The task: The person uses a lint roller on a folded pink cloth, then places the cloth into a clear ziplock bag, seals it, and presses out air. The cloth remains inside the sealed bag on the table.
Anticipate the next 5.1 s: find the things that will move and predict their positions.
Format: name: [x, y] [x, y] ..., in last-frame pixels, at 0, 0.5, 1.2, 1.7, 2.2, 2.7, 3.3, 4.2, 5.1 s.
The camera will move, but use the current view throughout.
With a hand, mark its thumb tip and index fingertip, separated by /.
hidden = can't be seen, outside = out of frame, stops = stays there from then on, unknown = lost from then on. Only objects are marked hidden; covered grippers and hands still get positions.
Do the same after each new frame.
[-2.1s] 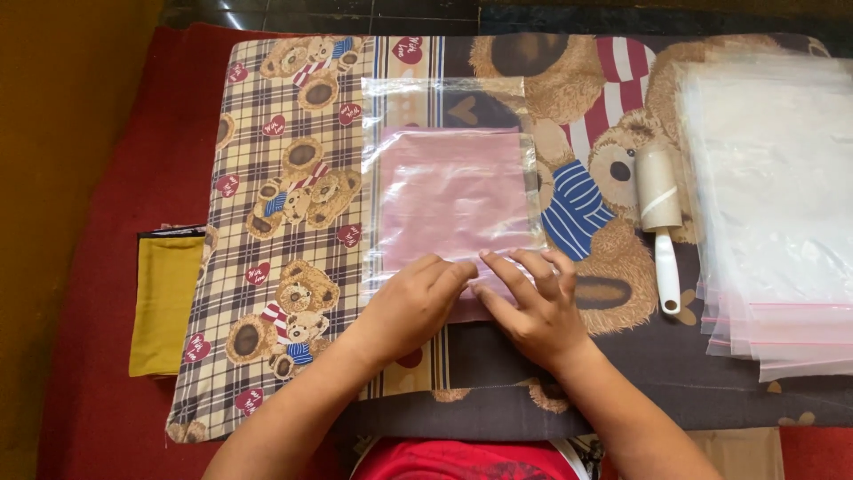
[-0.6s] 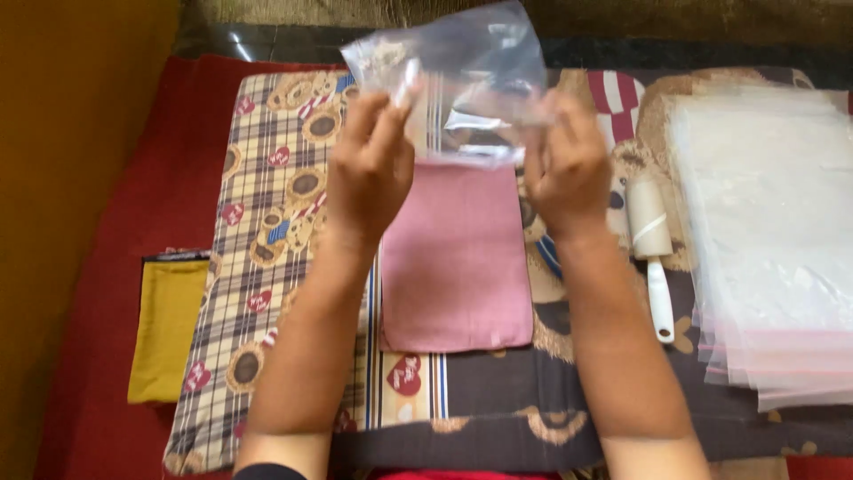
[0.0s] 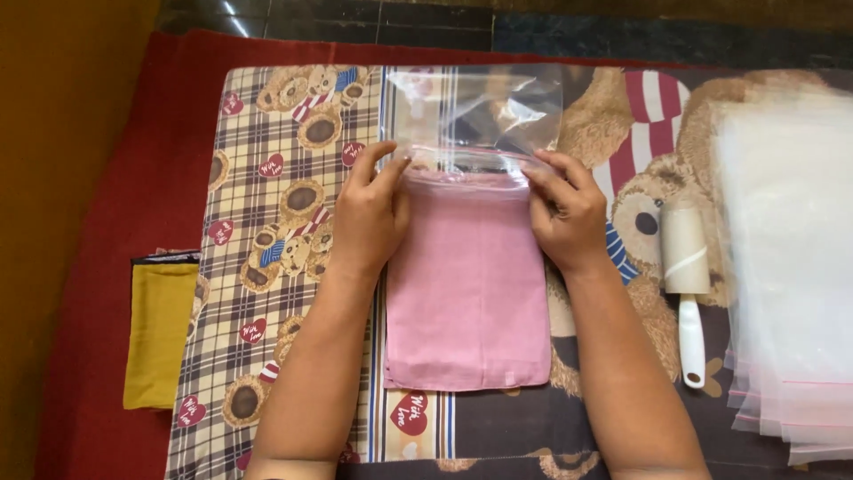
clear ziplock bag: [469, 127] [483, 113] [470, 121] [467, 125] [459, 127] [460, 133] [458, 134] [461, 152] [467, 162]
left hand: [397, 182]/[409, 161] [418, 205]/[408, 193] [432, 219]/[434, 205] [431, 214]/[430, 201] [426, 196]/[425, 162] [406, 190]/[379, 126] [369, 178]/[330, 131] [376, 235]/[383, 213] [369, 231]/[376, 216]
right hand: [534, 182]/[524, 174] [542, 154]/[541, 134] [536, 176]/[517, 156] [537, 174]/[526, 154] [515, 180]/[512, 179] [507, 190]/[504, 196] [544, 168]/[543, 169] [559, 220]/[550, 199] [556, 245]/[558, 235]

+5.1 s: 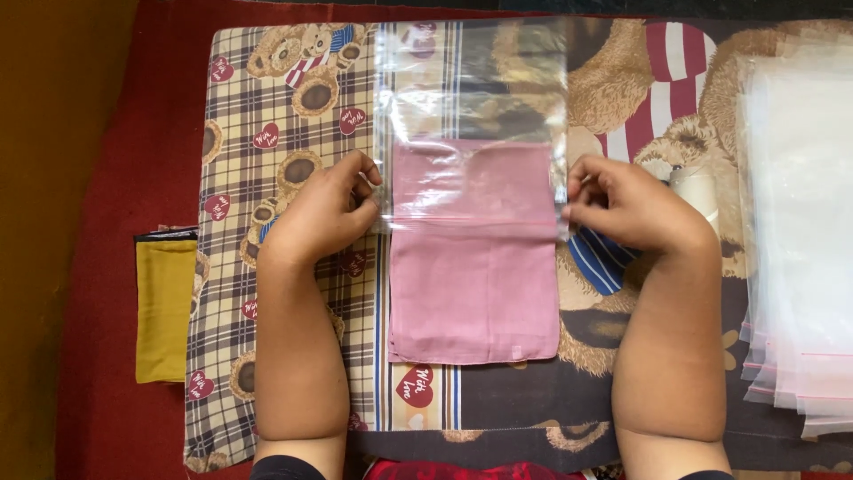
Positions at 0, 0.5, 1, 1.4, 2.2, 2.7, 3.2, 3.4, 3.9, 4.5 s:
folded pink cloth: [473, 251] [473, 251] [473, 251] [473, 251] [473, 251] [473, 251] [471, 247] [472, 238] [473, 228] [474, 202]
left hand: [369, 203]/[375, 188] [374, 204]/[380, 191] [376, 211]/[384, 197] [383, 213]/[395, 198] [384, 219]/[388, 206] [471, 235]/[479, 227] [472, 227]/[468, 231] [468, 228]/[466, 231] stops
right hand: [565, 215]/[567, 204] [567, 228]/[573, 210] [575, 211]/[576, 195] [574, 212]/[571, 198] [568, 224]/[572, 205] [528, 271]/[514, 264] [439, 280]/[458, 245] [439, 268]/[461, 253] [436, 258]/[462, 243] [426, 256]/[451, 243]

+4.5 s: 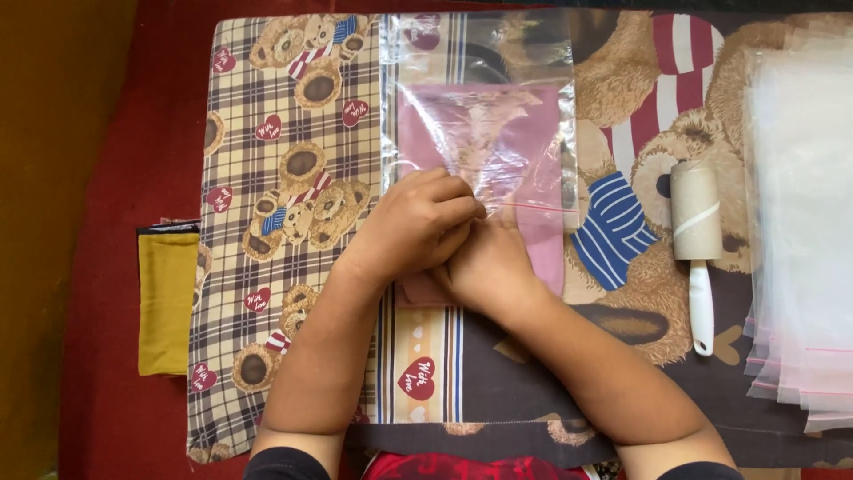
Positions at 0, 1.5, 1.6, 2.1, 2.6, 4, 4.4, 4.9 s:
clear ziplock bag: [477, 117] [481, 125] [480, 126] [481, 126] [480, 124] [481, 131] [482, 144] [485, 146]
folded pink cloth: [478, 195] [482, 191] [482, 191] [482, 191] [481, 167] [483, 149] [483, 175] [484, 173]
left hand: [472, 214]/[466, 219] [393, 219]/[390, 191] [429, 220]/[423, 197] [468, 229]/[469, 228] [471, 224]/[466, 230] [386, 210]/[392, 175] [390, 222]/[394, 207] [397, 209]/[399, 196]
right hand: [430, 249]/[455, 236] [583, 209]/[581, 187] [572, 205]/[580, 186] [475, 336]/[447, 296] [429, 264]/[457, 246] [580, 203]/[576, 170] [578, 214]/[573, 191] [583, 218]/[577, 194]

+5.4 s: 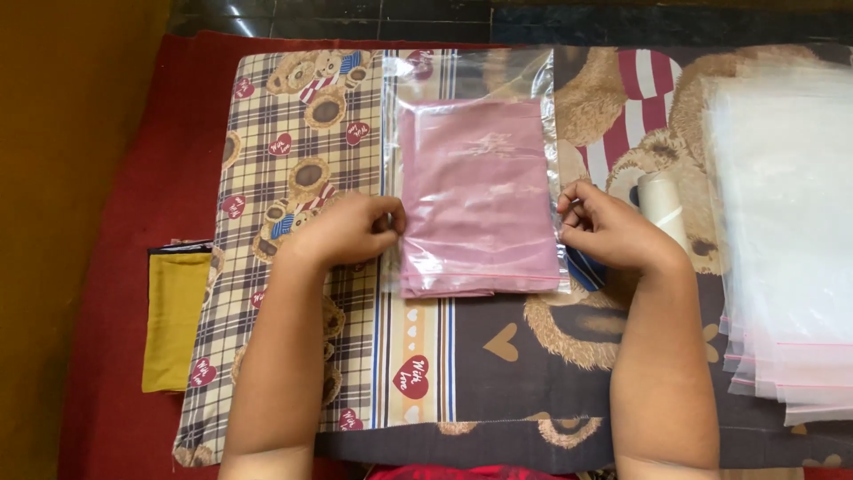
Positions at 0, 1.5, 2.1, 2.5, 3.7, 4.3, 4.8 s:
folded pink cloth: [477, 196] [475, 202] [475, 200] [474, 175] [469, 153] stops
left hand: [388, 241]/[399, 238] [455, 283]/[472, 270] [480, 265]/[479, 266] [478, 276]/[474, 277] [484, 297]/[487, 267] [537, 278]/[538, 273] [533, 273]/[528, 280]
right hand: [565, 232]/[562, 214] [563, 235]/[557, 218] [451, 338]/[470, 275] [440, 309]/[474, 299] [510, 345]/[501, 342] [555, 271]/[557, 272] [562, 273]/[559, 276]

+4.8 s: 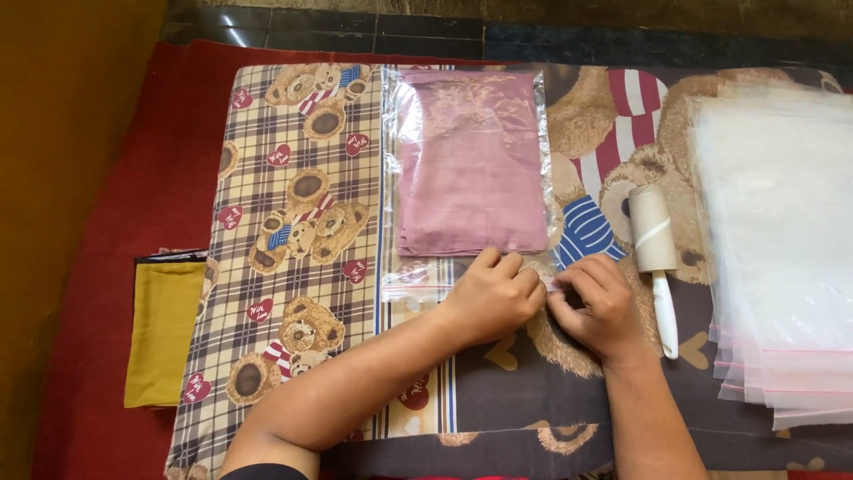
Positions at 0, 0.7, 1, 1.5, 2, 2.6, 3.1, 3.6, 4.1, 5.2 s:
clear ziplock bag: [469, 180] [468, 180] [468, 180] [469, 181] [471, 181] [474, 183] [476, 186] [480, 185] [481, 188] [480, 199]
left hand: [532, 283]/[528, 289] [531, 280]/[529, 285] [526, 283]/[526, 288] [524, 279]/[523, 284] [522, 280]/[521, 284] [515, 277]/[517, 282] [515, 277]/[514, 283] [512, 279]/[512, 285] [508, 282]/[510, 287] [464, 299]/[459, 313]
right hand: [560, 282]/[557, 286] [549, 281]/[548, 283] [546, 284]/[547, 288] [545, 281]/[544, 282] [545, 279]/[546, 281] [546, 276]/[546, 282] [544, 278]/[542, 282] [537, 281]/[533, 284] [529, 287]/[527, 290] [482, 311]/[485, 311]

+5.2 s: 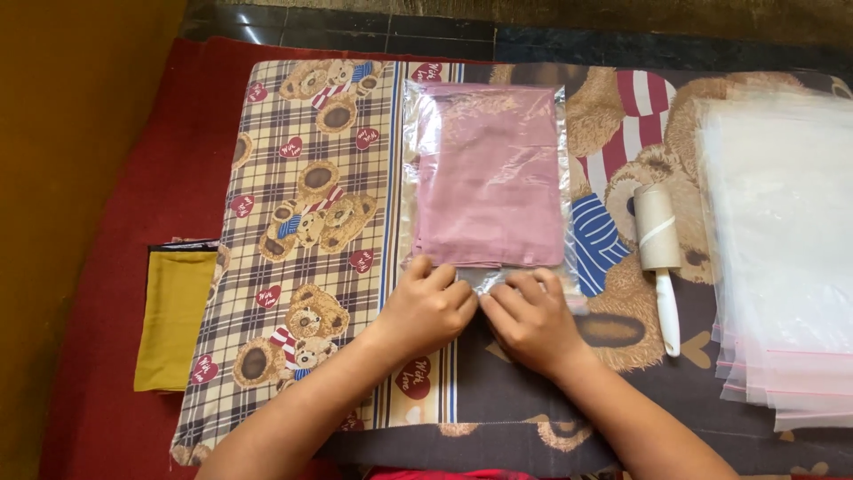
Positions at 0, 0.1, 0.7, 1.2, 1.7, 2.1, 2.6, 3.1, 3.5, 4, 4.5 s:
clear ziplock bag: [486, 193] [485, 195] [485, 201] [485, 199] [482, 202] [482, 204] [480, 257] [478, 255] [487, 238] [485, 241] [488, 212]
folded pink cloth: [489, 175] [489, 175] [489, 175] [489, 175] [489, 175] [483, 192] [483, 237] [481, 236] [486, 225] stops
left hand: [468, 290]/[462, 303] [456, 293]/[449, 306] [440, 299]/[431, 308] [436, 296]/[425, 304] [417, 296]/[414, 294] [390, 295]/[388, 291] [352, 292]/[381, 275] [383, 265]/[402, 261] [382, 284]/[404, 258] [394, 265]/[410, 259] [402, 235]/[409, 229]
right hand: [485, 302]/[488, 303] [484, 301]/[482, 300] [469, 304]/[475, 309] [449, 303]/[453, 302] [479, 306]/[475, 293] [552, 307]/[558, 304] [593, 304]/[568, 282] [556, 301]/[536, 274] [562, 285]/[542, 270] [559, 293]/[545, 279] [561, 245]/[571, 215]

